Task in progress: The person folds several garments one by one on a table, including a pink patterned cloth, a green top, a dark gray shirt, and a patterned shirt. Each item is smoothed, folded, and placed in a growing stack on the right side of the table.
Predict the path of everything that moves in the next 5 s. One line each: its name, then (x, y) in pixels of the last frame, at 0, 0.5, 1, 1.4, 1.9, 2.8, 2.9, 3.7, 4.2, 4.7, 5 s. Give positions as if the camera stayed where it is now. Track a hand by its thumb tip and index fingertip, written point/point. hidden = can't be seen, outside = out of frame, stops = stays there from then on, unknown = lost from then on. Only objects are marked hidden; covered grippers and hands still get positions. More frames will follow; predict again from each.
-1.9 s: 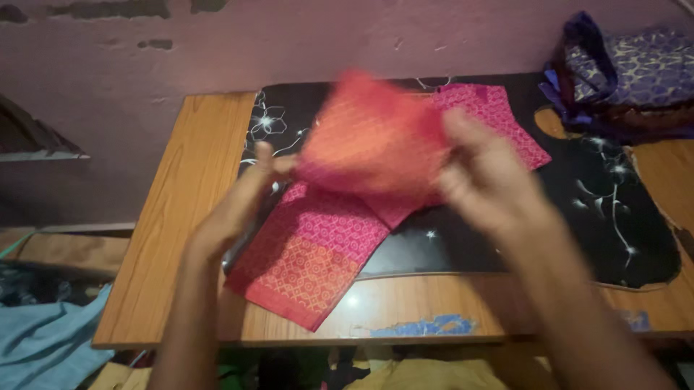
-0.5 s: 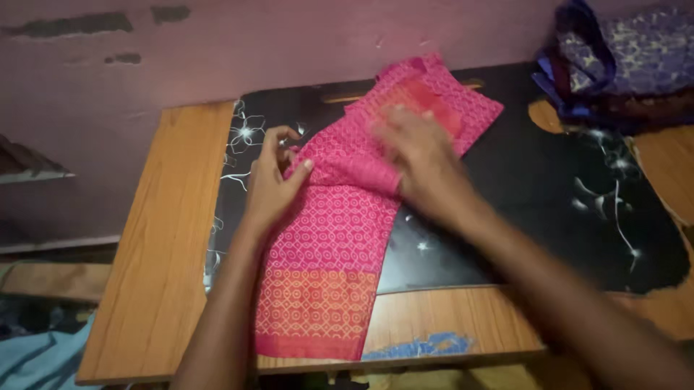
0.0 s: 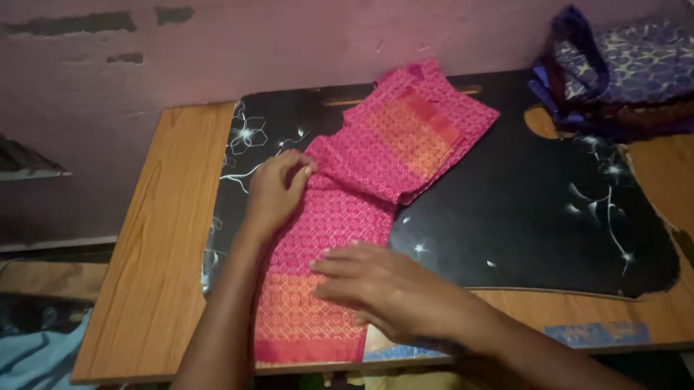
pink patterned blouse with orange borders: (358, 200) (350, 209) (347, 219) (367, 170) (366, 166) (364, 168) (363, 167) (351, 140) (367, 213) (352, 160) (354, 161)
left hand: (309, 169)/(309, 165) (289, 203)/(289, 197) (292, 206)/(291, 201) (282, 202)/(282, 202) (300, 218)/(289, 207) (307, 235)/(287, 196) (314, 232)/(292, 196) (274, 112)/(283, 78) (335, 238)/(341, 209) (333, 186)/(315, 168) (326, 186)/(304, 157)
right hand: (356, 315)/(320, 292) (360, 314)/(354, 305) (364, 317)/(369, 310) (378, 208)/(373, 201) (371, 205)/(369, 192) (324, 265)/(309, 209) (332, 270)/(317, 209) (368, 81)/(350, 54) (417, 254)/(385, 224) (376, 170)/(380, 110) (337, 233)/(328, 168)

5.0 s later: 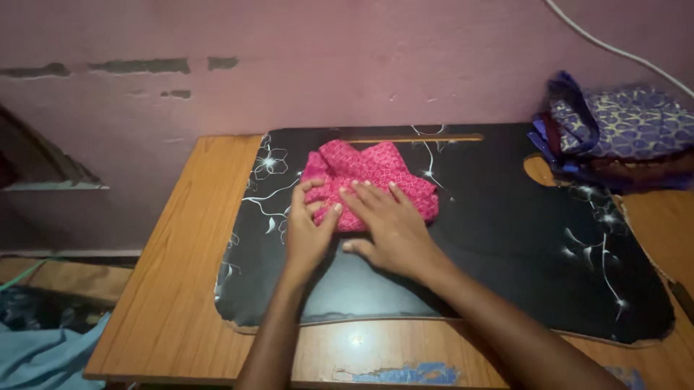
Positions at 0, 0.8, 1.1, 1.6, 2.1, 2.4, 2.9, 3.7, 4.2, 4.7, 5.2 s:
pink patterned blouse with orange borders: (367, 184) outside (609, 119) (629, 114) stops
green top with gold cuffs: hidden hidden hidden hidden hidden hidden outside outside outside outside (127, 338)
left hand: (340, 205)/(323, 179) (317, 212)/(314, 199) (320, 212)/(321, 203) (324, 216)/(325, 206) (322, 217)/(327, 212) (271, 243)/(253, 218) outside outside outside (157, 291)/(143, 261) outside
right hand: (347, 247)/(344, 189) (655, 97)/(675, 47) (598, 160)/(571, 125) (569, 115)/(571, 76) (402, 202)/(402, 173) (399, 201)/(403, 169) (304, 240)/(297, 205) (310, 235)/(304, 205) (314, 234)/(306, 204) (262, 309)/(245, 256) (286, 217)/(271, 233)

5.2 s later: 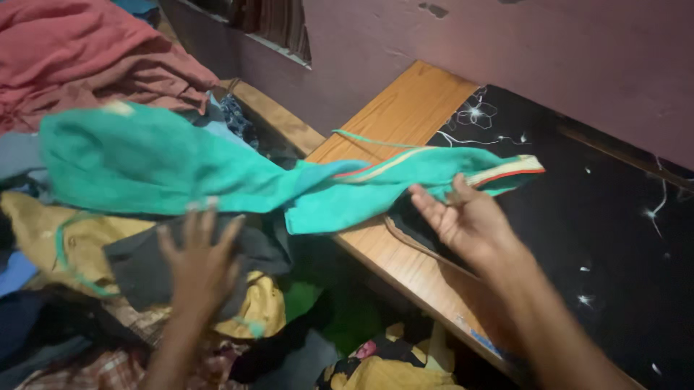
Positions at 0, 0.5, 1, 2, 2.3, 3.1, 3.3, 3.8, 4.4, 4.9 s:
green top with gold cuffs: (293, 184) (484, 154) (532, 158) (578, 222) (619, 233) (623, 178) (576, 222) (611, 215) (576, 246) (567, 271)
dark gray shirt: (195, 262) (106, 163) (415, 246) stops
left hand: (243, 261)/(241, 218) (95, 155)/(68, 139) (378, 152)/(357, 104) (625, 202)/(654, 193) (641, 229)/(653, 178) (416, 98)/(415, 60) (479, 191)/(513, 122) (613, 185)/(628, 152) (689, 215)/outside (669, 239)/(663, 237)
right hand: (461, 170)/(436, 176) (672, 188)/(663, 187) (643, 214)/(654, 181) outside outside outside outside outside outside/(673, 177) outside/(619, 221)

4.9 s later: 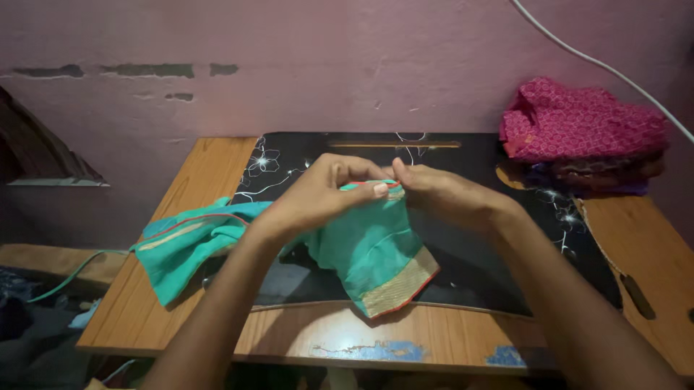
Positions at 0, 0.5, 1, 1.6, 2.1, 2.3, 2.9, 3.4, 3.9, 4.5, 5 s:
green top with gold cuffs: (347, 244) (350, 212) (372, 189) (363, 188) (341, 204) (342, 215) (354, 218) (352, 215) (349, 221) (383, 218) (370, 206)
left hand: (381, 188)/(388, 186) (314, 205)/(302, 202) (195, 208)/(193, 189) (140, 236)/(128, 225) (239, 145)/(236, 141) (324, 155)/(314, 149) (327, 168)/(332, 167) (280, 182)/(279, 150) (314, 158)/(318, 171) (351, 202)/(340, 168) (333, 175)/(315, 142)
right hand: (399, 161)/(371, 186) (457, 109)/(474, 113) (546, 86)/(542, 74) (518, 88)/(515, 79) (422, 118)/(424, 108) (342, 168)/(337, 153) (367, 148)/(358, 161) (445, 99)/(413, 110) (350, 181)/(342, 156) (351, 147)/(350, 148) (370, 155)/(373, 156)

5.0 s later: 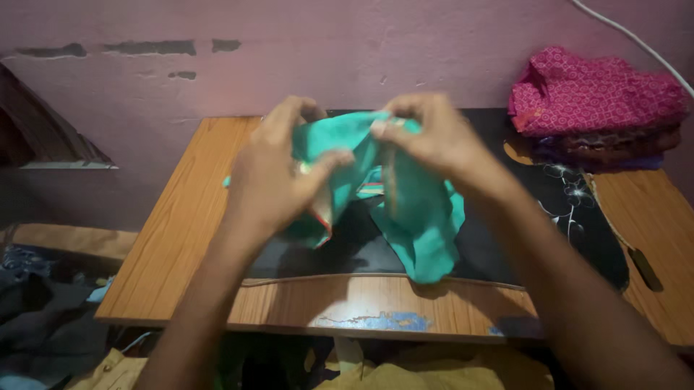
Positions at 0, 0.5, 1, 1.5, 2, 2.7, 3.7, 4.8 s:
green top with gold cuffs: (374, 184) (395, 179) (388, 198) (376, 200) (366, 166) (374, 174) (368, 111) (349, 123)
left hand: (336, 152)/(316, 119) (316, 149)/(309, 144) (348, 145)/(338, 104) (312, 128)/(305, 122) (324, 70)/(316, 87) (352, 94)/(352, 65) (313, 45)/outside (259, 39)/(261, 35)
right hand: (374, 132)/(377, 134) (382, 89)/(385, 93) (347, 122)/(349, 117) (372, 131)/(362, 110) (393, 70)/(383, 62) (369, 96)/(362, 85) (400, 86)/outside (423, 23)/(418, 16)

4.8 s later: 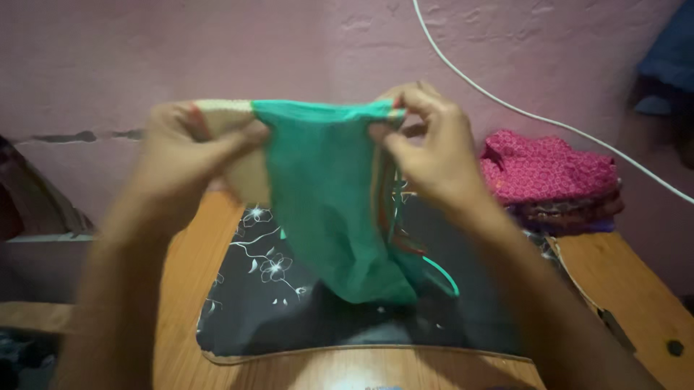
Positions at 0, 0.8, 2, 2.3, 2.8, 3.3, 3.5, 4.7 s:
green top with gold cuffs: (325, 195) (378, 170) (337, 323) (334, 321) (337, 317) (342, 300) (335, 291) (330, 283)
left hand: (252, 133)/(254, 129) (243, 177)/(266, 182) (315, 276)/(307, 272) (308, 273)/(307, 269) (293, 261)/(292, 262) (271, 247)/(272, 249) (276, 255)/(272, 251) (291, 255)/(288, 236)
right hand: (379, 122)/(376, 116) (370, 232)/(356, 224) (354, 326)/(362, 315) (358, 346)/(362, 326) (374, 312)/(369, 290) (380, 279)/(375, 263) (390, 271)/(389, 254) (380, 318)/(377, 297)

